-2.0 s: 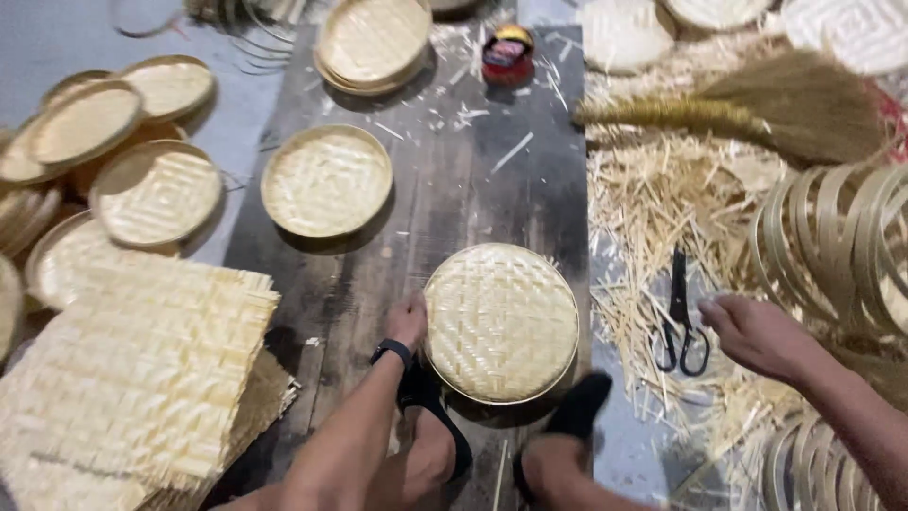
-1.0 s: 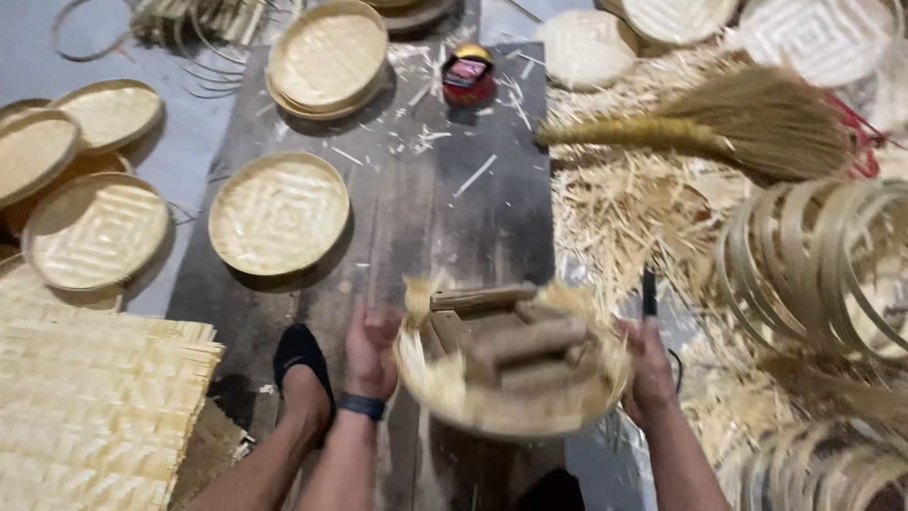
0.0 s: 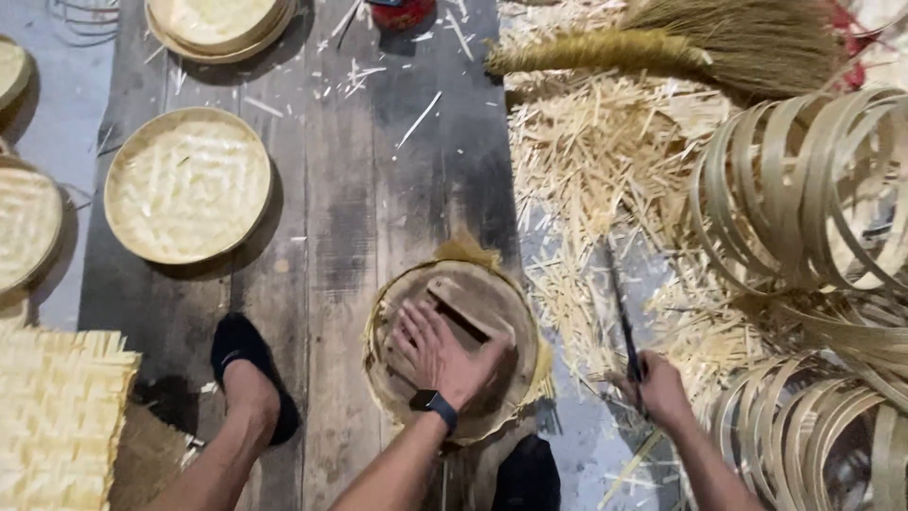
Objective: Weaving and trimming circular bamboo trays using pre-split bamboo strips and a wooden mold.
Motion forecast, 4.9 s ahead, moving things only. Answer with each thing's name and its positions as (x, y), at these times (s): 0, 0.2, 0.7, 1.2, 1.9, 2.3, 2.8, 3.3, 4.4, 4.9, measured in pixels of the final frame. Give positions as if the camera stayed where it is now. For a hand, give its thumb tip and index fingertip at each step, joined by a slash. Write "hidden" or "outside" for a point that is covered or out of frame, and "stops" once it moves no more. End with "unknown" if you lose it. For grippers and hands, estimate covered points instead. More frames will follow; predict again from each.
black scissors: (629, 348) (573, 335) (541, 313) (521, 298) (558, 305) (552, 304) (549, 301) (546, 301) (556, 309) (542, 297)
left hand: (512, 344)/(429, 292) (504, 308)/(419, 290) (506, 327)/(427, 288) (507, 361)/(451, 291) (472, 406)/(487, 320) (466, 408)/(481, 326) (503, 370)/(457, 317) (483, 401)/(464, 332) (487, 384)/(449, 305) (478, 391)/(462, 310)
right hand: (616, 368)/(630, 369) (579, 360)/(610, 354) (552, 341)/(582, 335) (548, 335)/(571, 317) (589, 334)/(603, 321) (576, 316)/(589, 319) (581, 326)/(591, 322) (588, 323)/(595, 324) (573, 325)/(599, 325) (579, 328)/(605, 327)

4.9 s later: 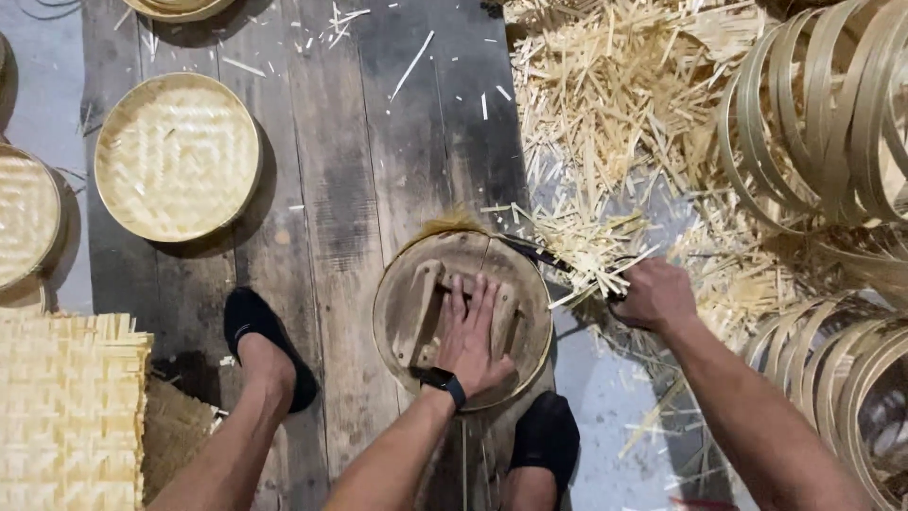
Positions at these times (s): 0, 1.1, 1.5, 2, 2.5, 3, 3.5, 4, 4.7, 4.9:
round woven bamboo tray: (463, 319) (467, 328) (471, 326) (469, 331) (482, 351) (480, 348) (472, 327) (476, 321) (453, 303) (455, 313)
round wooden mold: (463, 321) (468, 328) (470, 327) (467, 333) (477, 351) (476, 352) (471, 327) (478, 318) (498, 291) (566, 312)
black scissors: (570, 267) (581, 277) (576, 273) (586, 264) (624, 274) stops
left hand: (507, 365)/(487, 284) (534, 355)/(484, 294) (515, 376)/(486, 303) (510, 390)/(491, 311) (511, 248)/(489, 243) (506, 249)/(487, 254) (392, 295)/(388, 295) (433, 387)/(425, 387) (444, 348)/(422, 313) (397, 345)/(387, 333)
right hand: (612, 297)/(639, 295) (603, 297)/(635, 294) (610, 291)/(627, 285) (587, 295)/(626, 303) (558, 315)/(557, 317) (554, 314)/(559, 311) (554, 343)/(557, 339) (552, 352)/(560, 353) (473, 323)/(489, 292) (626, 310)/(625, 335)

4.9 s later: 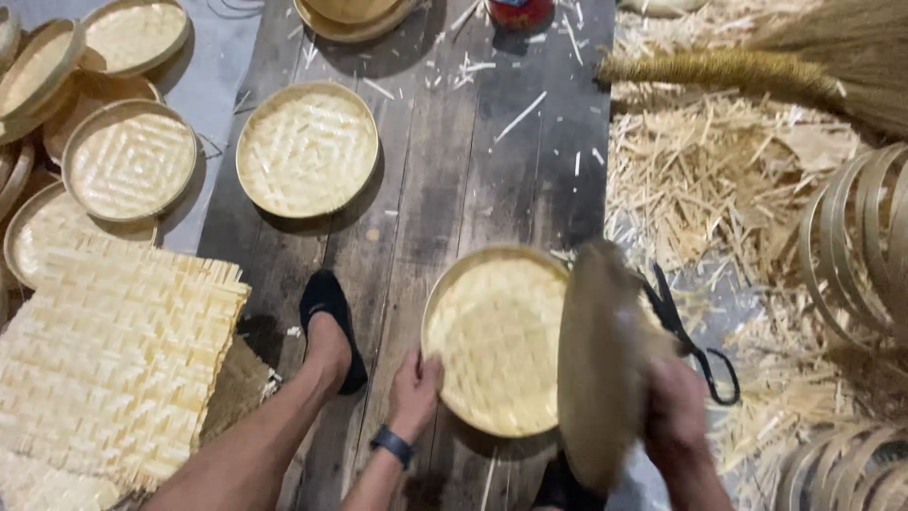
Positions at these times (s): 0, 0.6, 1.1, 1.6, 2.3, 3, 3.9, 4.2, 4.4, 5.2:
round woven bamboo tray: (504, 341) (350, 35) (334, 83) stops
round wooden mold: (604, 366) (695, 398) (538, 351) (509, 345) (494, 333) (494, 333) (494, 333) (494, 333) hidden hidden
woven bamboo mat: (116, 362) (116, 362) (116, 362) (106, 361) (153, 352) (470, 291) (505, 326) (546, 342) (508, 328) (496, 344)
left hand: (438, 359)/(427, 346) (408, 136)/(436, 160) (451, 314)/(459, 319) (243, 370)/(161, 331) (115, 308)/(93, 326) (359, 245)/(349, 265) (428, 328)/(423, 320) (513, 414)/(517, 404) (426, 334)/(413, 321) (426, 339)/(382, 308)
right hand: (665, 378)/(658, 404) (783, 444)/(758, 442) (637, 355)/(608, 353) (585, 381)/(572, 395) (588, 370)/(572, 376) (603, 330)/(616, 293) (498, 382)/(503, 340) (512, 383)/(512, 348) (506, 382)/(511, 338) outside

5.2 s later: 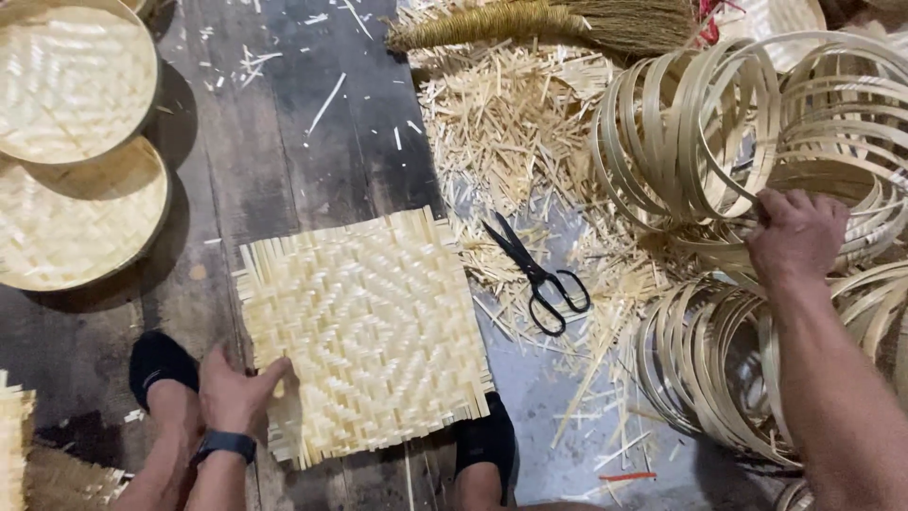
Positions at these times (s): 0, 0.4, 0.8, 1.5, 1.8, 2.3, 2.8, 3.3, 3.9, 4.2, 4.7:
woven bamboo mat: (366, 335) (357, 316) (357, 316) (357, 316) (357, 316) (357, 316) (357, 316) (357, 316) (357, 316) (357, 316) (369, 322)
bamboo hoop: (809, 125) (680, 89) (400, 250) (356, 259) (289, 246) (359, 300) (366, 302) (371, 305) (382, 315) (392, 314) (382, 332)
left hand: (285, 358)/(224, 343) (302, 252)/(253, 219) (206, 234)/(246, 221) (183, 293)/(204, 273) (277, 270)/(162, 217) (260, 331)/(245, 323) (278, 351)/(266, 333) (281, 348)/(268, 330) (288, 334)/(275, 326) (366, 235)/(361, 214) (355, 231)/(353, 241)
right hand: (755, 224)/(759, 203) (717, 229)/(697, 226) (571, 271)/(515, 252) (497, 219)/(478, 211) (384, 249)/(382, 182) (443, 279)/(443, 264) (441, 280)/(444, 265) (446, 280)/(452, 271) (433, 298)/(452, 271) (358, 417)/(345, 361) (366, 234)/(367, 234)

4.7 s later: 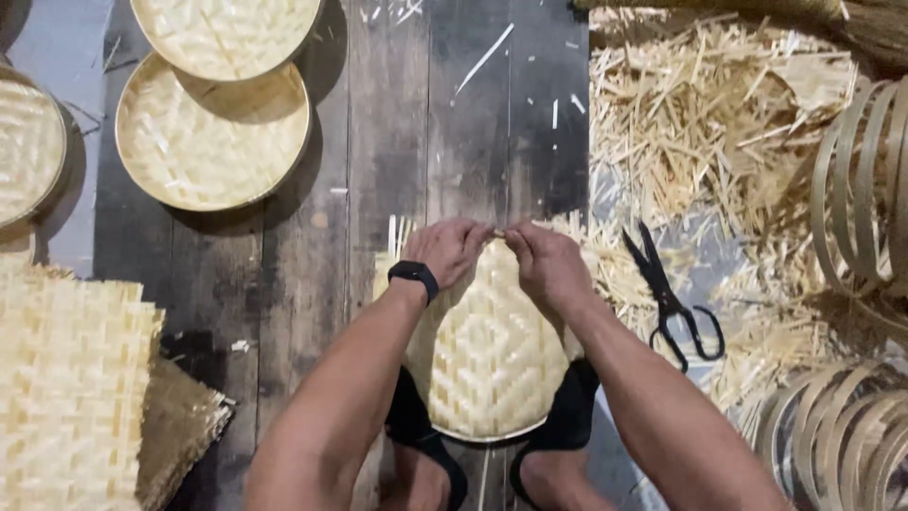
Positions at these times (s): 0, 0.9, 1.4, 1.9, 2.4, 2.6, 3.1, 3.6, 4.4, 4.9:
round wooden mold: hidden hidden hidden hidden (492, 311) (485, 313) (493, 328) (502, 330) (499, 317) (496, 329)
black scissors: (668, 302) (668, 302) (668, 302) (668, 302) (668, 302) (668, 302) (668, 302) (640, 299) (605, 309) (619, 300)
woven bamboo mat: (490, 329) (484, 315) (471, 285) (461, 306) (491, 314) (485, 316) (492, 330) (502, 332) (499, 320) (496, 332)
bamboo hoop: (490, 335) (484, 317) (471, 290) (460, 311) (492, 311) (485, 313) (493, 328) (502, 330) (499, 317) (496, 329)
left hand: (489, 224)/(478, 230) (428, 228)/(418, 246) (339, 256)/(347, 264) (354, 266)/(364, 278) (363, 269)/(405, 278) (410, 277)/(367, 268) (457, 349)/(422, 291) (535, 322)/(514, 256) (548, 340)/(541, 275) (534, 355)/(544, 293)
right hand: (510, 236)/(508, 233) (562, 238)/(552, 264) (686, 230)/(678, 244) (557, 286)/(532, 298) (604, 297)/(577, 297) (580, 310)/(600, 280) (514, 331)/(521, 281) (639, 340)/(666, 317) (607, 335)/(637, 336) (635, 311)/(652, 309)

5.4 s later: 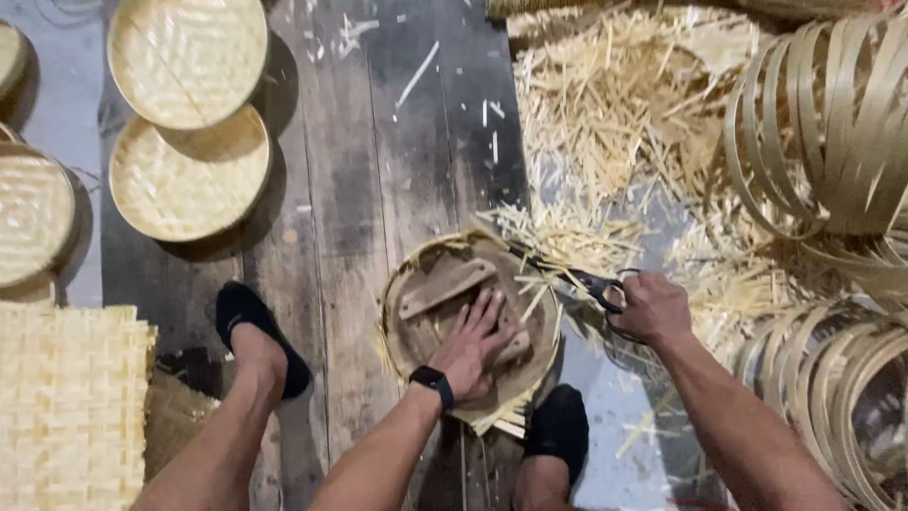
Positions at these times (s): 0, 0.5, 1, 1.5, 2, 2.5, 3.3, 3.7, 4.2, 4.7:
round wooden mold: (470, 324) (463, 323) (459, 329) (463, 336) (457, 339) (461, 336) (460, 330) (459, 335) stops
black scissors: (585, 281) (575, 280) (574, 284) (560, 281) (547, 279) (566, 287) (580, 288) (570, 290) (572, 285) (559, 285)
bamboo hoop: (470, 324) (463, 323) (459, 329) (463, 336) (457, 339) (461, 336) (460, 330) (459, 335) stops
left hand: (475, 377)/(523, 325) (525, 361)/(484, 302) (492, 370)/(485, 312) (473, 385)/(486, 334) (526, 346)/(466, 287) (511, 373)/(488, 294) (489, 372)/(480, 298) (520, 366)/(474, 307) (500, 394)/(485, 324) (472, 413)/(488, 343)
right hand: (603, 317)/(626, 298) (605, 309)/(624, 293) (597, 304)/(620, 297) (583, 302)/(609, 289) (582, 314)/(607, 298) (585, 299)/(605, 292) (608, 316)/(621, 299) (584, 293)/(603, 297) (602, 315)/(611, 303) (574, 312)/(606, 305)

